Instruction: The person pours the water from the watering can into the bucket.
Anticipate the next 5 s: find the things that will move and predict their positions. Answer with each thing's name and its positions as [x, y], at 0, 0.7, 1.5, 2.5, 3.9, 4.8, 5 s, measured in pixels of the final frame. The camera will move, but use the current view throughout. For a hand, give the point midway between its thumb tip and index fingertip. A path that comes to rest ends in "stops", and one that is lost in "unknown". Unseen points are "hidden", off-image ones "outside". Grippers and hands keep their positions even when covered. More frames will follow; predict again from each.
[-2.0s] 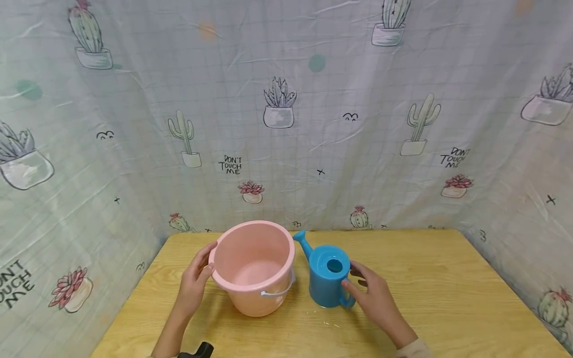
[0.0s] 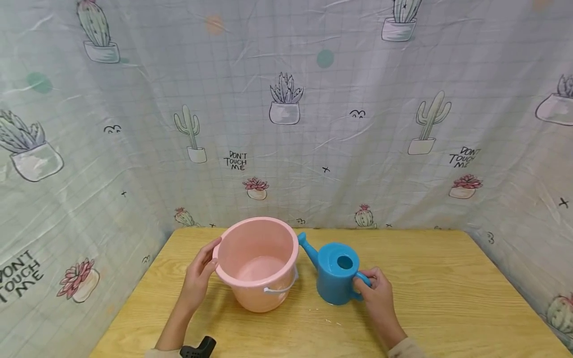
blue plastic watering can: [338, 273] [339, 272] [347, 263] [349, 262] [345, 267] [344, 264] [343, 261]
right hand: [355, 277] [358, 274] [369, 265] [373, 263] [369, 263] [368, 255] [366, 252]

